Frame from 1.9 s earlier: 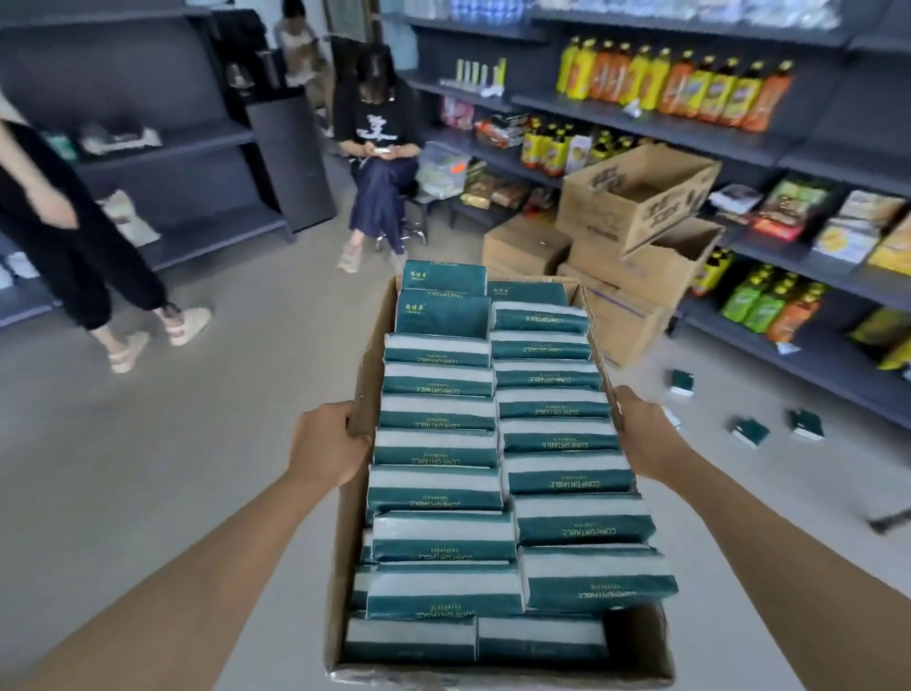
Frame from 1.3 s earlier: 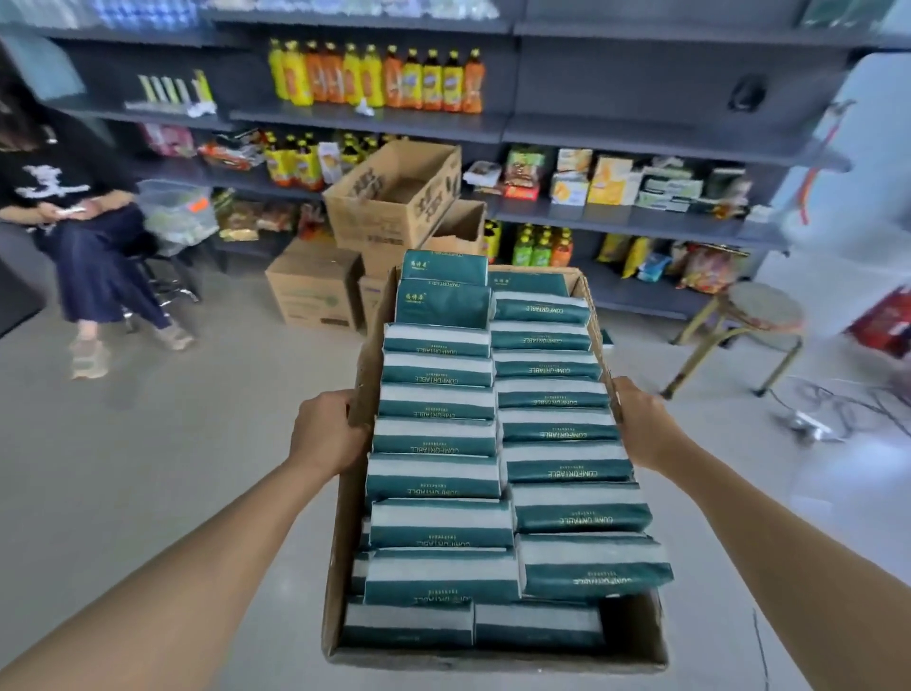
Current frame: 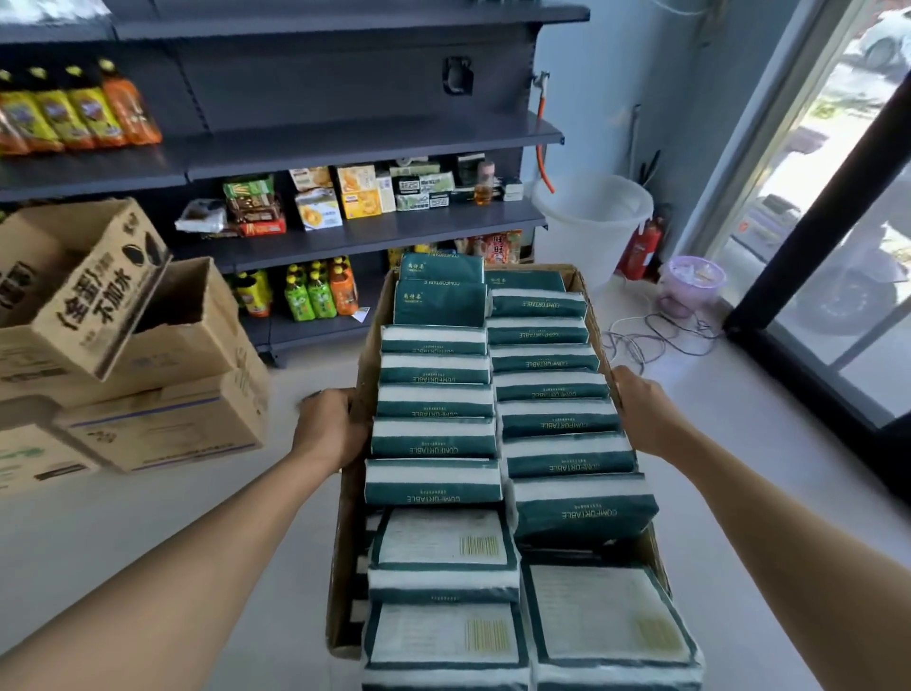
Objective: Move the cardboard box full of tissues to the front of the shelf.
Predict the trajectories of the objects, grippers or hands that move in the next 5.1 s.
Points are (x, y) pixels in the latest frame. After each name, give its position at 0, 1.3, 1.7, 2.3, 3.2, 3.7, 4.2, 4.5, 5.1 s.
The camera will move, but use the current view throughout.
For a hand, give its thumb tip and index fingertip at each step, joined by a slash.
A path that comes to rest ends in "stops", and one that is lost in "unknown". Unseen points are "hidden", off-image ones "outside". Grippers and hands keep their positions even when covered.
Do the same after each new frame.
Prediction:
cardboard box of tissue packs: (495, 449) (521, 303) (546, 256) (531, 225) (553, 202) (547, 219) (540, 237) (544, 242) (542, 250)
green tissue pack: (444, 644) (474, 375) (521, 311) (496, 253) (521, 215) (510, 230) (500, 245) (504, 251) (498, 256)
green tissue pack: (609, 627) (580, 360) (613, 286) (569, 239) (578, 209) (562, 231) (547, 251) (549, 257) (541, 267)
green tissue pack: (443, 553) (477, 340) (516, 286) (498, 238) (525, 206) (516, 223) (508, 238) (511, 245) (508, 250)
green tissue pack: (581, 510) (574, 312) (601, 251) (568, 216) (581, 192) (570, 215) (557, 235) (560, 242) (555, 253)
green tissue pack: (433, 482) (474, 308) (508, 261) (496, 221) (526, 195) (521, 212) (513, 228) (517, 236) (516, 241)
green tissue pack: (569, 454) (571, 283) (595, 228) (567, 199) (582, 180) (572, 204) (560, 225) (564, 232) (560, 243)
left hand: (372, 416)/(372, 426) (439, 260)/(436, 264) (470, 224)/(473, 224) (470, 190)/(470, 192) (504, 172)/(505, 171) (504, 188)/(506, 192) (504, 206)/(504, 209) (507, 211)/(507, 214) (512, 220)/(515, 221)
right hand: (623, 398)/(611, 388) (617, 272)/(610, 267) (629, 222)/(625, 218) (603, 197)/(600, 188) (613, 183)/(611, 181) (603, 201)/(602, 203) (590, 222)/(590, 223) (594, 229)/(594, 230) (590, 240)/(594, 241)

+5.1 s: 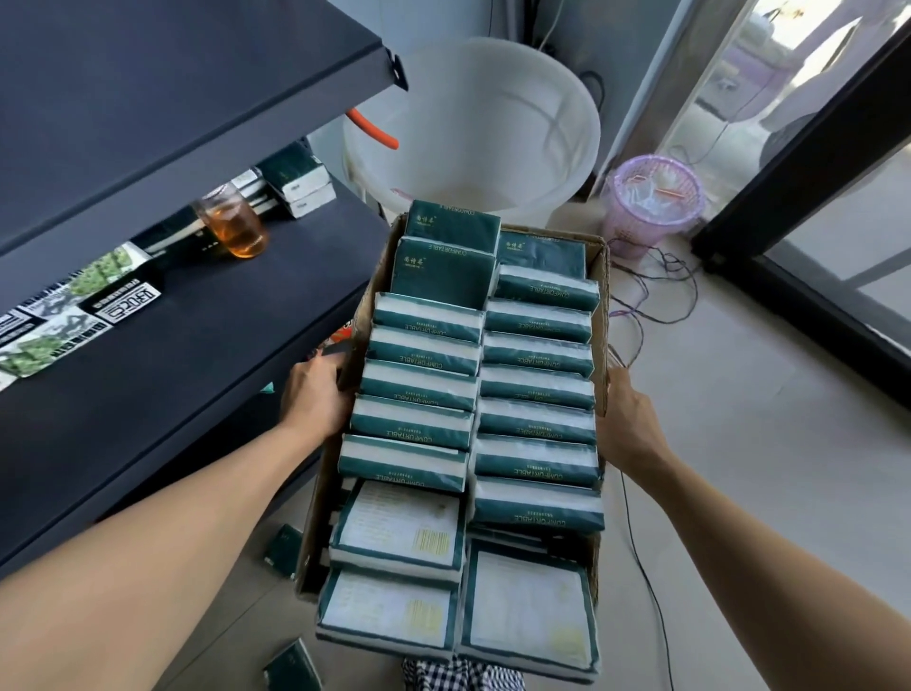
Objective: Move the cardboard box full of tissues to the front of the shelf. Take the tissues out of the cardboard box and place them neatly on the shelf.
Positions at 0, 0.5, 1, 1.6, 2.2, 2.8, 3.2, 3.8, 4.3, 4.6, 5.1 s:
green tissue pack: (387, 613) (381, 615) (383, 615) (386, 611) (382, 612) (382, 612) (382, 612) (394, 612) (403, 565) (412, 539) (375, 548)
green tissue pack: (530, 611) (528, 620) (526, 618) (527, 615) (524, 614) (524, 614) (524, 614) (511, 609) (513, 568) (517, 542) (531, 543)
green tissue pack: (400, 529) (396, 530) (397, 533) (396, 530) (385, 565) stops
left hand: (358, 381)/(367, 375) (362, 380)/(369, 378) (355, 364)/(373, 381) (356, 387)/(364, 374) (321, 383)/(321, 348) (300, 416)/(317, 351) (320, 579)/(337, 496) (367, 670)/(386, 580) (379, 569)/(401, 519) (398, 541)/(409, 494) (356, 533)/(363, 480)
right hand: (597, 396)/(601, 385) (600, 406)/(606, 395) (594, 408)/(603, 390) (589, 418)/(601, 392) (622, 399)/(636, 352) (568, 422)/(578, 341) (538, 571)/(533, 469) outside/(510, 574) (544, 612)/(522, 568) (520, 571)/(527, 524) (554, 567)/(569, 499)

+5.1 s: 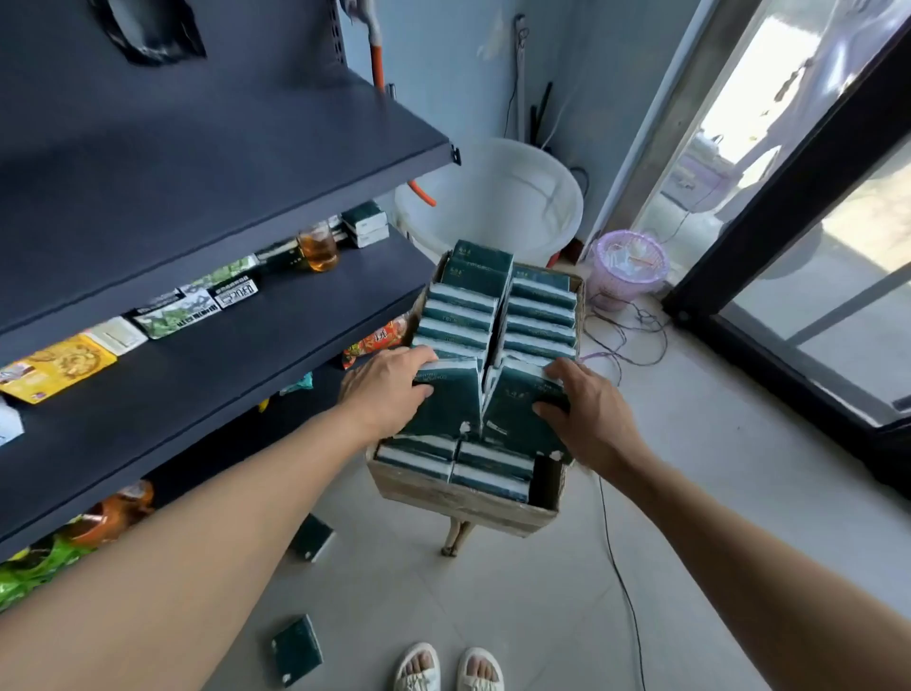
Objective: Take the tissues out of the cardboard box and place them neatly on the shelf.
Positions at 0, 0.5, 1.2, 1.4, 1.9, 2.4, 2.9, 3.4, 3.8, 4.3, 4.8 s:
green tissue pack: (438, 399) (323, 156) outside outside outside outside outside outside outside outside outside
green tissue pack: (524, 410) (534, 184) outside outside outside outside outside outside stops
left hand: (433, 380)/(437, 357) (306, 93)/(314, 79) outside outside outside outside outside outside outside outside outside
right hand: (536, 399)/(545, 369) (553, 135)/(564, 82) outside outside outside outside outside outside outside outside outside

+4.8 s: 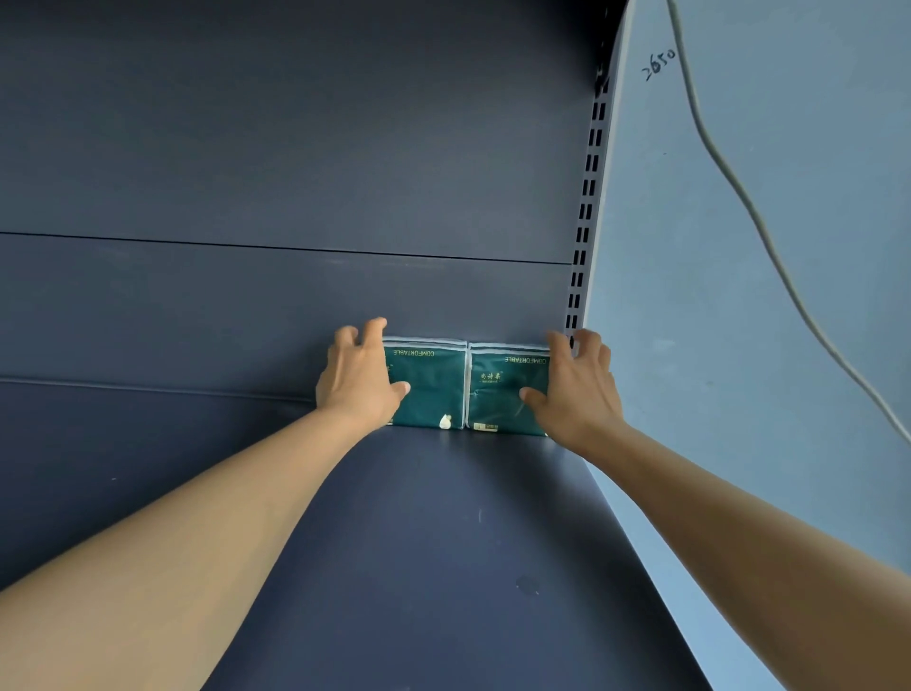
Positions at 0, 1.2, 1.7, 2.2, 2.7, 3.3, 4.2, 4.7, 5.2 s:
left hand: (403, 380)/(378, 320) (333, 407)/(346, 337) outside unknown
right hand: (525, 385)/(548, 342) (523, 418)/(527, 331) outside unknown

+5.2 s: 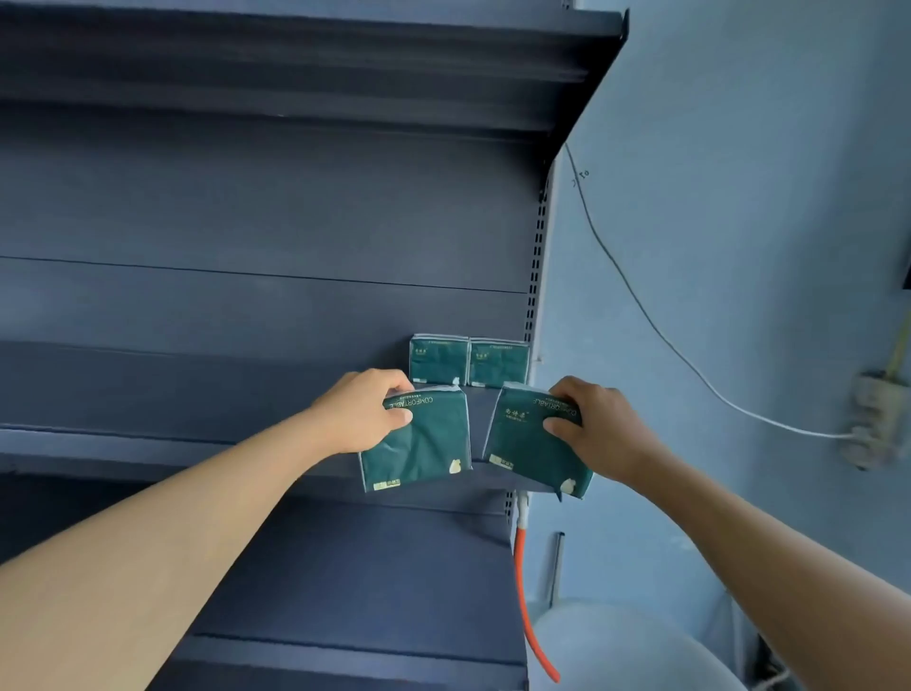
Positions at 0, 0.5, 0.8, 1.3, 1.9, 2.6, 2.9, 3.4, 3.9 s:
green tissue pack: (416, 439) (424, 378) (433, 369) stops
green tissue pack: (538, 440) (519, 382) (504, 368) stops
left hand: (409, 410)/(414, 406) (422, 356)/(426, 350) (431, 348)/(435, 342) (429, 372)/(425, 331) (428, 368)/(423, 338) (424, 360)/(415, 331) (443, 362)/(439, 336) (444, 514)/(444, 476) outside
right hand: (548, 411)/(547, 399) (526, 362)/(526, 353) (509, 350)/(509, 345) (501, 377)/(508, 335) (502, 375)/(510, 345) (501, 369)/(509, 331) (514, 374)/(523, 342) (519, 542)/(535, 502) outside

